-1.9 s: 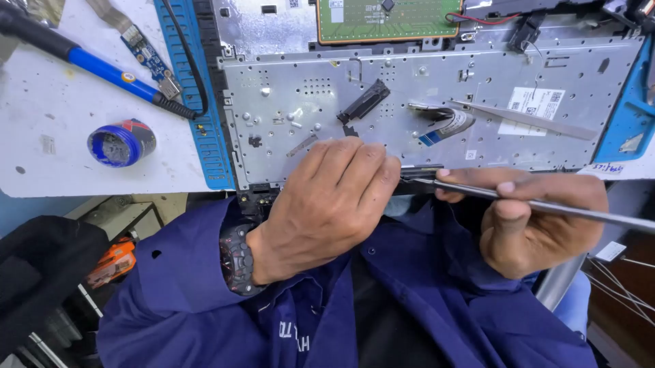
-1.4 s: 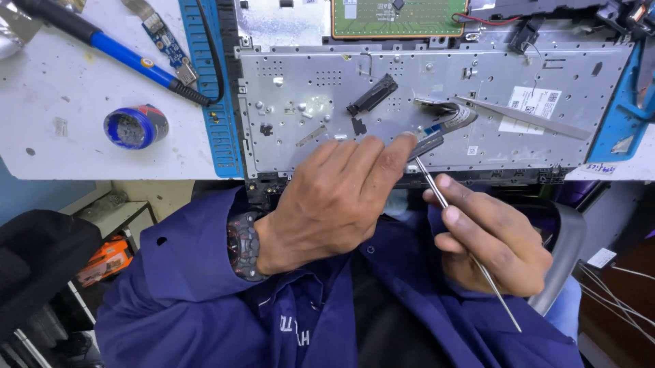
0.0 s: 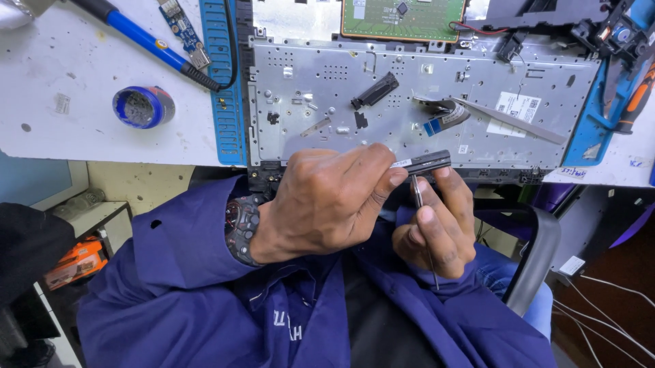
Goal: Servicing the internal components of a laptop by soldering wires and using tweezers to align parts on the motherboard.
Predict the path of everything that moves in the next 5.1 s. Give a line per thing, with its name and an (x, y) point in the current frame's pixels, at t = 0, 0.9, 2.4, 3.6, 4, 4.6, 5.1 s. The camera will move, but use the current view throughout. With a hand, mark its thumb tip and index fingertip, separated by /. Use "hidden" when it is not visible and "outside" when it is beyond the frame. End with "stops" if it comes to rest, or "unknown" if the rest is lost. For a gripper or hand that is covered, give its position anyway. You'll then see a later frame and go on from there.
broad steel tweezers: (426, 233) (428, 229) (445, 256) (461, 243) (452, 219) (438, 206) (442, 224)
black speaker module with wires: (416, 164) (412, 160) (412, 187) (397, 162) (394, 151) (397, 142) (401, 152)
left hand: (397, 174)/(376, 184) (392, 164)/(372, 180) (410, 200)/(384, 184) (407, 176)/(359, 182) (399, 156)/(363, 163) (399, 145)/(365, 157) (405, 157)/(367, 169)
right hand: (421, 234)/(428, 216) (420, 234)/(425, 209) (442, 263)/(440, 234) (445, 236)/(454, 213) (435, 205)/(435, 191) (425, 202)/(425, 183) (431, 212)/(419, 199)

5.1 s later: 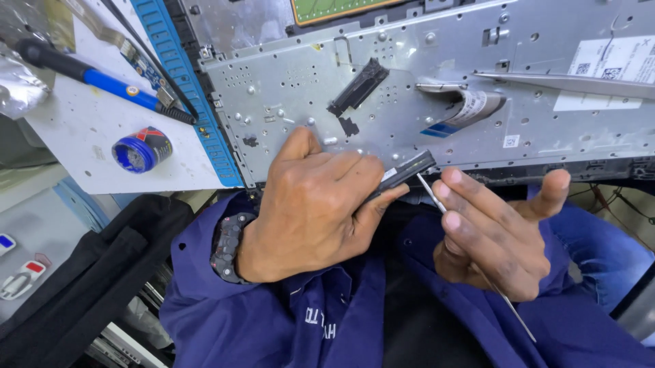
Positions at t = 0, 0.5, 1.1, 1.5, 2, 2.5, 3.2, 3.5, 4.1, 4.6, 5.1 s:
broad steel tweezers: (475, 258) (472, 236) (528, 298) (539, 302) (542, 296) (504, 291) (540, 304) (536, 314) (505, 309) (471, 296) (474, 294)
black speaker module with wires: (400, 174) (398, 153) (403, 159) (401, 161) (398, 165) (396, 164) (400, 161) (402, 164) (399, 163) (393, 166) (397, 169)
left hand: (404, 182)/(358, 197) (400, 165)/(367, 164) (403, 173)/(364, 182) (404, 175)/(363, 186) (406, 176)/(359, 190) (400, 176)/(358, 187) (402, 175)/(367, 169) (404, 181)/(368, 169) (371, 166)/(371, 157) (369, 165)/(367, 151) (369, 164)/(368, 157)
right hand: (460, 240)/(443, 222) (455, 204)/(434, 195) (451, 209)/(435, 197) (442, 199)/(432, 190) (477, 225)/(464, 200) (448, 228)/(438, 202) (436, 204)/(431, 196) (441, 212)/(434, 207) (437, 218)/(424, 205) (426, 220)/(419, 201) (424, 218)/(419, 201)

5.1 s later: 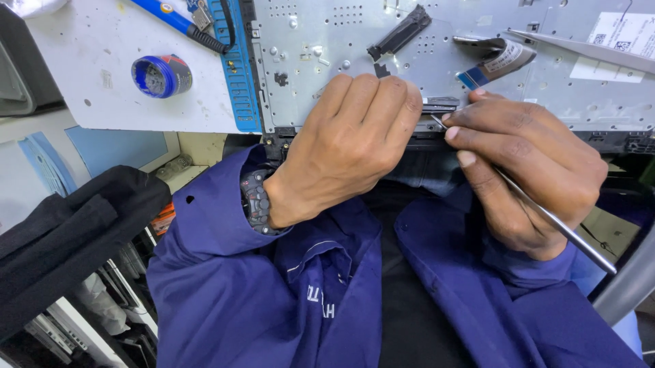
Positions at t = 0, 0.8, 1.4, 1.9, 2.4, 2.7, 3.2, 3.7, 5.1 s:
broad steel tweezers: (520, 193) (508, 203) (550, 241) (578, 266) outside outside outside stops
black speaker module with wires: (432, 105) (432, 109) (428, 110) (413, 124) (403, 92) (409, 101) (424, 153) (435, 151) (420, 147)
black plastic speaker cover: hidden hidden hidden hidden hidden hidden hidden (456, 141) (472, 159)
left hand: (408, 95)/(403, 96) (411, 99)/(398, 110) (408, 105)/(395, 108) (383, 123)/(413, 147) (368, 118)/(397, 96) (390, 129)/(398, 101) (416, 171)/(417, 146) (416, 172)/(428, 147) (410, 159)/(424, 133)
right hand: (458, 148)/(450, 137) (454, 148)/(446, 144) (506, 201)/(493, 174) (541, 177)/(578, 222) outside outside (449, 190)/(462, 136) (466, 148)/(454, 125) (480, 163)/(457, 142)

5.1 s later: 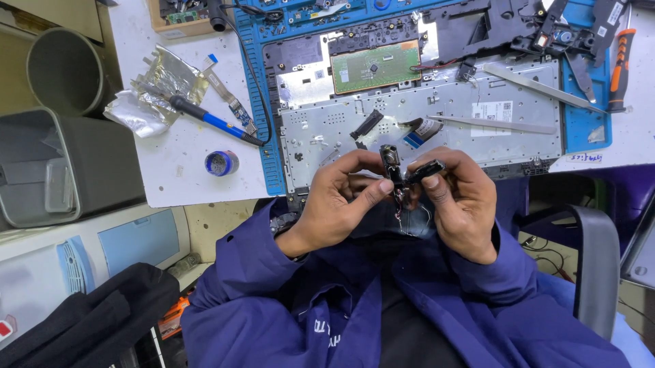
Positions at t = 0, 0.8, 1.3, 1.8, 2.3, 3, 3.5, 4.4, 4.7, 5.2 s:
black speaker module with wires: (393, 172) (398, 182) (401, 185) (388, 179) (380, 186) (382, 192) (381, 197) (390, 185) (375, 169) (380, 176)
black plastic speaker cover: (424, 172) (408, 182) (408, 180) (420, 178) (456, 169) (477, 308) outside (637, 101) stops
left hand: (389, 179)/(394, 164) (392, 187)/(394, 173) (395, 192)/(399, 179) (387, 188)/(387, 175) (376, 195)/(374, 176) (386, 209)/(377, 191) (381, 208)/(375, 191) (389, 196)/(377, 175) (374, 183)/(357, 154) (379, 188)/(361, 159)
right hand: (428, 172)/(413, 165) (420, 195)/(414, 177) (401, 198)/(420, 163) (437, 179)/(446, 174) (474, 171)/(486, 156) (495, 359)/(558, 310) outside (489, 220)/(495, 195) (338, 300)/(311, 269) (410, 208)/(421, 181)

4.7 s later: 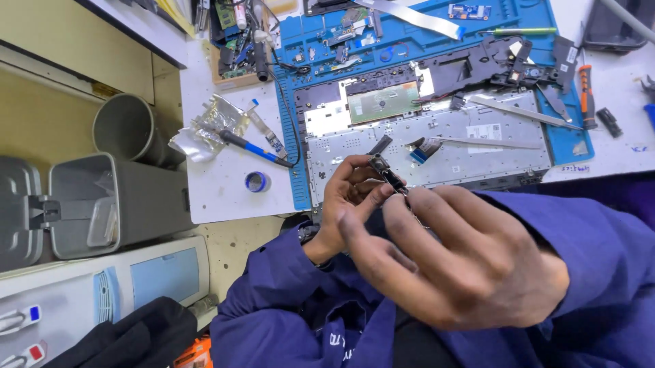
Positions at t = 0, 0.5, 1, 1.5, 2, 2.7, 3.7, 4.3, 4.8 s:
pointed steel tweezers: (485, 142) (485, 142) (485, 142) (485, 142) (485, 142) (485, 142) (485, 140) (488, 203) (462, 196)
black speaker module with wires: (389, 177) (393, 181) (406, 189) (407, 188) (404, 190) (406, 187) (403, 167) stops
left hand: (389, 188)/(374, 165) (393, 191)/(377, 168) (407, 204)/(397, 181) (408, 208)/(400, 186) (405, 209)/(395, 185) (405, 199)/(406, 184) (388, 176)/(401, 157) (396, 172)/(397, 160) (399, 165)/(398, 164)
right hand: (365, 231)/(344, 215) (420, 201)/(427, 179) (418, 188)/(423, 179) (416, 192)/(412, 184) (409, 194)/(414, 184) (415, 192)/(418, 185) (487, 139)/(492, 136) (482, 204)/(478, 193) (462, 197)/(458, 190)

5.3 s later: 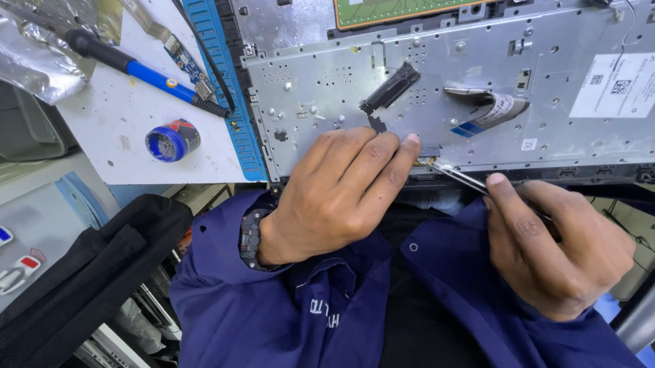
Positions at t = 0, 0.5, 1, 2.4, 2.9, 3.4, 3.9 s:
pointed steel tweezers: (501, 194) (499, 196) (514, 205) hidden (570, 230) (536, 212) (534, 221)
black speaker module with wires: (424, 158) (423, 157) (411, 152) (403, 162) hidden hidden hidden
left hand: (400, 146)/(412, 138) (405, 149)/(407, 155) (394, 147)/(396, 145) (383, 153)/(404, 132) (380, 160)/(408, 138) (391, 166)/(399, 136) (382, 161)/(395, 134)
right hand: (501, 184)/(492, 180) (501, 176)/(485, 182) (511, 206)/(515, 191) unknown

